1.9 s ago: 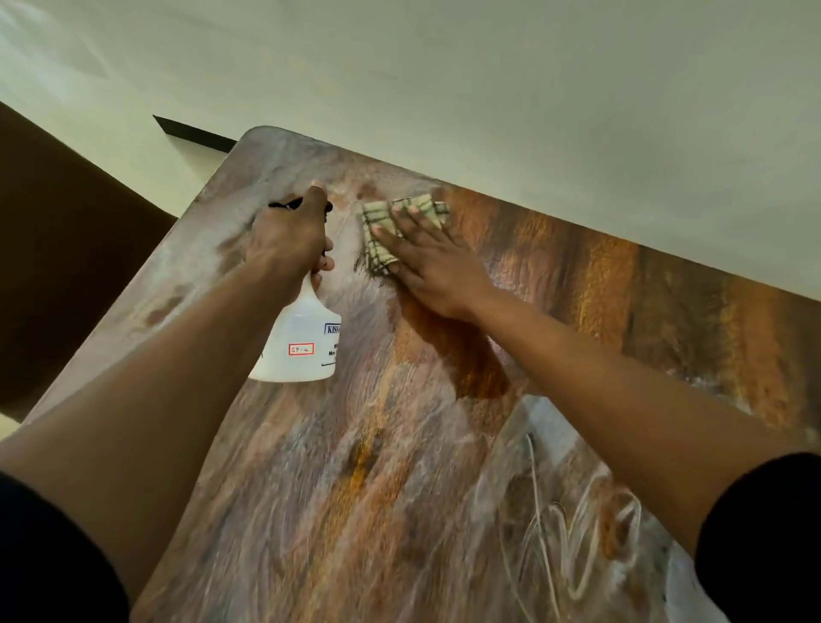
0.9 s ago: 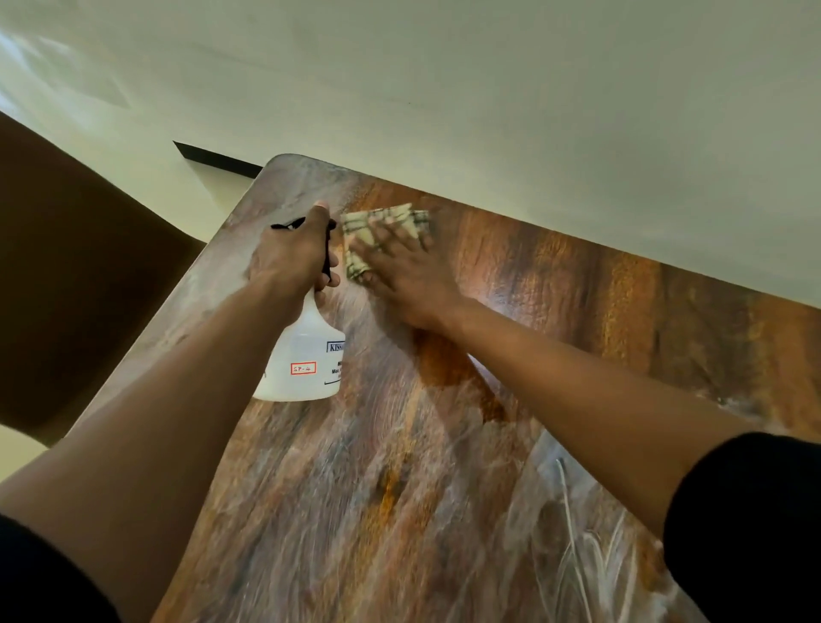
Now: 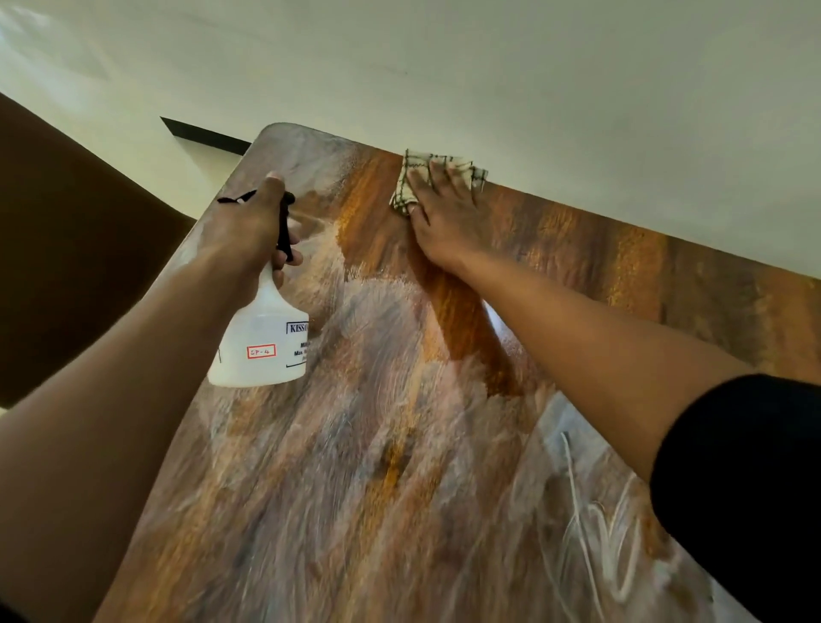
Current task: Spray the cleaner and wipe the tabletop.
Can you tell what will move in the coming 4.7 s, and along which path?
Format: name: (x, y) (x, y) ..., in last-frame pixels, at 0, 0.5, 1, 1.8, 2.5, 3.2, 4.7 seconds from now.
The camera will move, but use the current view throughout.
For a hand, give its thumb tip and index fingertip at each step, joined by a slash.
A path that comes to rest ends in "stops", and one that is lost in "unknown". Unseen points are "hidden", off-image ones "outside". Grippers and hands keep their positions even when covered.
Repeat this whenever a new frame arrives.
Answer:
white spray bottle with black trigger: (266, 317) (237, 311) (209, 311) (167, 353) (171, 351) (135, 401) (91, 583)
folded beige checked cloth: (436, 182) (392, 173) (358, 163) (293, 133) (253, 154) (186, 265) (166, 295)
left hand: (274, 171)/(294, 202) (234, 171)/(253, 206) (195, 164)/(218, 211) (134, 192)/(169, 239) (137, 189)/(175, 241) (91, 236)/(136, 286) outside/(51, 456)
right hand: (413, 204)/(416, 167) (366, 196)/(371, 161) (337, 186)/(335, 151) (262, 153)/(262, 122) (234, 178)/(223, 144) (185, 311)/(155, 274) (150, 333)/(124, 292)

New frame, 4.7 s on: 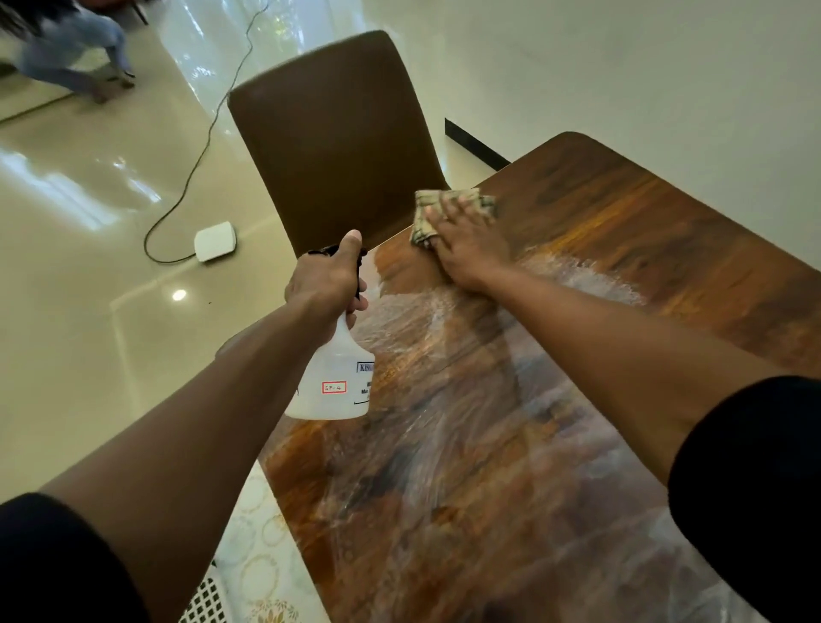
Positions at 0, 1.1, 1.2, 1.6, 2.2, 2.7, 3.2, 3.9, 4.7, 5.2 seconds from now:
white spray bottle with black trigger: (339, 357) (278, 401) (273, 411) (255, 444) (226, 481) (182, 520) (177, 532) (196, 512) (252, 616) outside
folded beige checked cloth: (452, 216) (386, 263) (414, 244) (334, 344) (307, 355) (272, 332) (278, 316) (273, 359) (319, 439) (263, 447)
left hand: (351, 227)/(358, 273) (287, 270)/(302, 305) (277, 277)/(295, 321) (259, 308)/(277, 343) (220, 346)/(242, 380) (166, 368)/(199, 394) (157, 382)/(189, 409) (184, 355)/(218, 392) (249, 426)/(276, 466) (197, 487)/(234, 533)
right hand: (431, 235)/(428, 203) (384, 288)/(370, 255) (397, 266)/(394, 232) (347, 379)/(321, 346) (309, 390)/(285, 350) (256, 368)/(241, 327) (253, 347)/(245, 308) (263, 399)/(246, 356) (335, 483)/(302, 437) (277, 502)/(233, 459)

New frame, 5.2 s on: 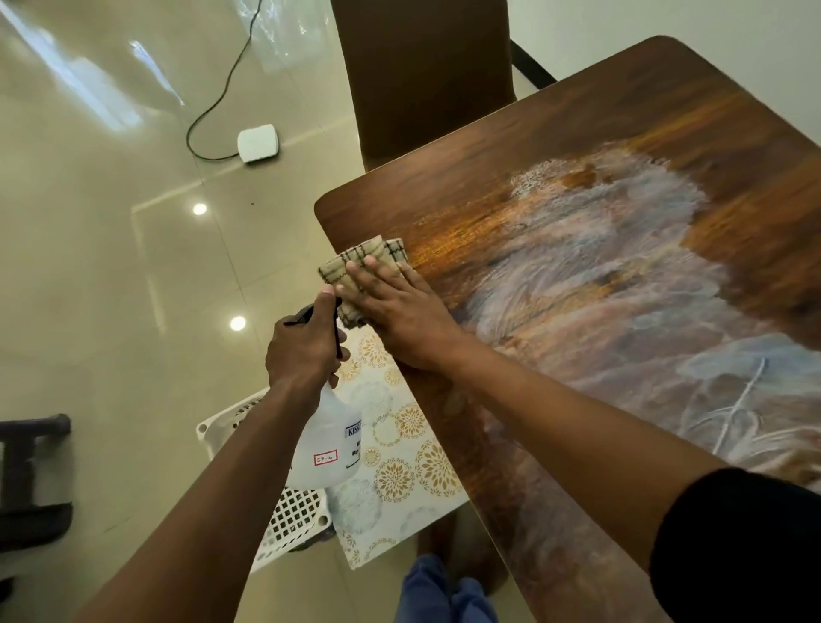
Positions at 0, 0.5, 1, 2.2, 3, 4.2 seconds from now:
white spray bottle with black trigger: (328, 425) (335, 431) (338, 442) (377, 478) (384, 509) outside
folded beige checked cloth: (364, 275) (388, 301) (385, 263) (518, 248) (465, 375) (525, 504)
left hand: (326, 284)/(348, 328) (324, 294)/(347, 319) (333, 297)/(355, 322) (394, 318)/(410, 374) (405, 339)/(417, 403) (435, 474)/(435, 532)
right hand: (372, 321)/(340, 280) (385, 346)/(368, 303) (375, 301)/(362, 263) (489, 271)/(496, 232) (450, 427)/(442, 374) (505, 558)/(502, 494)

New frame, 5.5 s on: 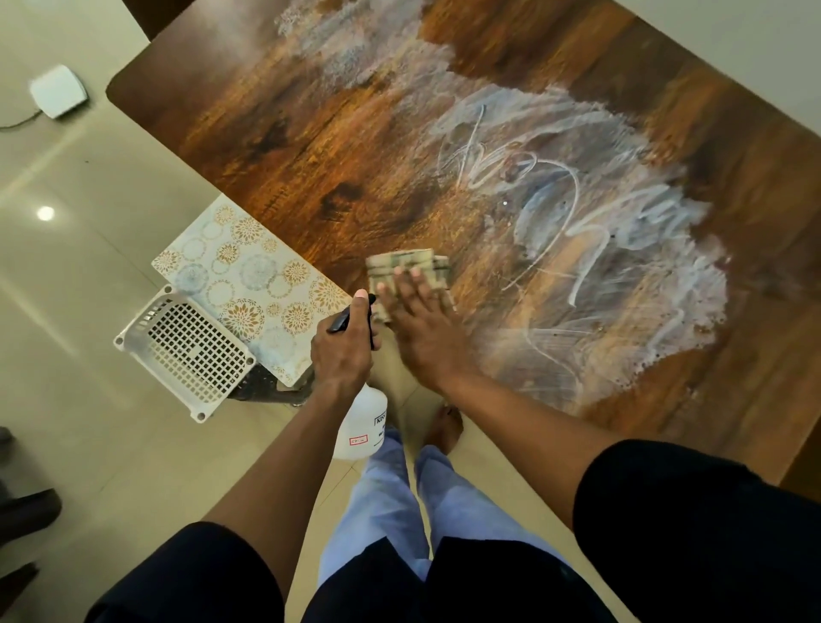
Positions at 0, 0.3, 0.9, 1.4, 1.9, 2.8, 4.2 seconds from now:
white spray bottle with black trigger: (363, 414) (371, 422) (385, 433) (370, 438) (338, 411) (365, 430) (468, 468)
folded beige checked cloth: (409, 281) (485, 275) (475, 328) (425, 317) (325, 250) (457, 337) (608, 448)
left hand: (358, 288)/(379, 334) (370, 297)/(390, 346) (388, 306)/(406, 353) (351, 317)/(382, 353) (303, 298)/(341, 328) (406, 316)/(400, 352) (572, 406)/(537, 442)
right hand: (398, 322)/(389, 280) (471, 307)/(470, 268) (474, 367)/(462, 325) (422, 359)/(405, 319) (327, 301)/(298, 250) (430, 369)/(442, 328) (567, 458)/(599, 431)

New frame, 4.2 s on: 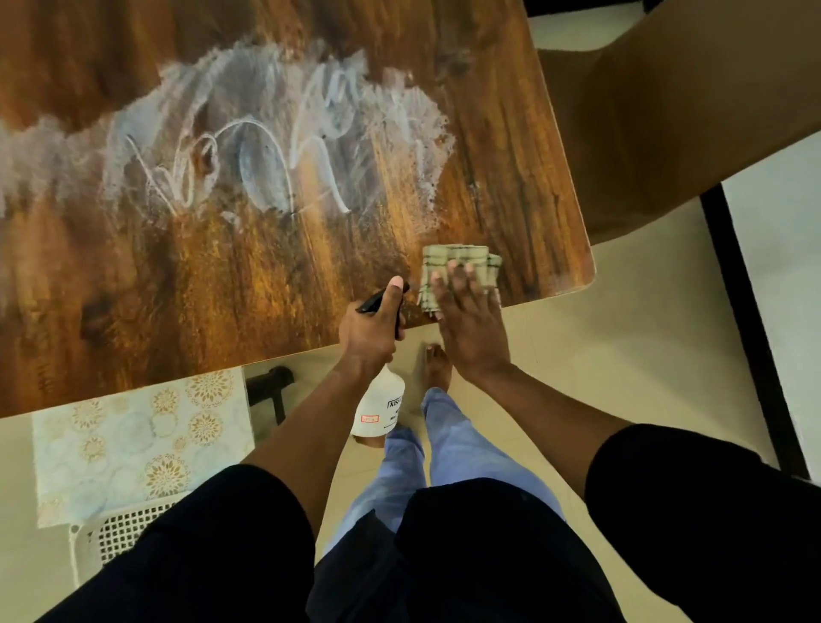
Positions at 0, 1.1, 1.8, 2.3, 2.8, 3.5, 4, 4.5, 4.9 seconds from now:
white spray bottle with black trigger: (380, 392) (452, 343) (377, 341) (353, 336) (341, 342) (294, 297) (294, 274) (329, 236) (342, 220)
folded beige checked cloth: (458, 276) (557, 270) (392, 254) (418, 198) (420, 155) (438, 151) (419, 172) (387, 170) (474, 79)
left hand: (395, 279)/(406, 325) (481, 237)/(483, 287) (364, 215)/(367, 254) (313, 223)/(342, 260) (290, 231)/(324, 270) (275, 177)/(306, 218) (298, 159)/(321, 185) (320, 120)/(344, 148) (330, 104)/(354, 146)
right hand: (444, 311)/(444, 272) (534, 298)/(544, 262) (382, 308)/(366, 268) (408, 236)/(392, 193) (406, 193)/(398, 148) (422, 185)/(420, 139) (418, 215)/(399, 163) (375, 208)/(364, 173) (455, 115)/(456, 72)

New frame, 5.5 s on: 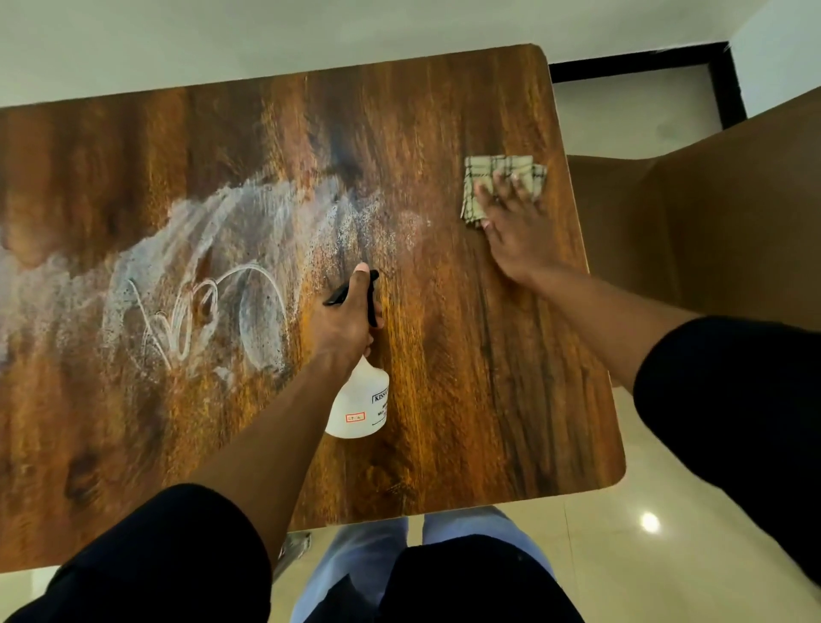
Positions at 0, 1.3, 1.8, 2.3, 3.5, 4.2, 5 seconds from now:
white spray bottle with black trigger: (361, 388) (380, 348) (369, 353) (295, 380) (165, 433) (165, 474) (190, 493)
folded beige checked cloth: (502, 189) (543, 161) (436, 227) (354, 263) (320, 211) (324, 287) (345, 303)
left hand: (359, 265)/(381, 301) (373, 223)/(398, 248) (351, 227)/(378, 275) (255, 254)/(292, 284) (124, 314)/(177, 339) (130, 351)/(173, 379) (131, 373)/(184, 395)
right hand: (488, 220)/(483, 178) (519, 192)/(526, 151) (434, 268)/(417, 233) (346, 311)/(330, 273) (305, 244)/(301, 202) (307, 320)/(309, 277) (322, 331)/(330, 289)

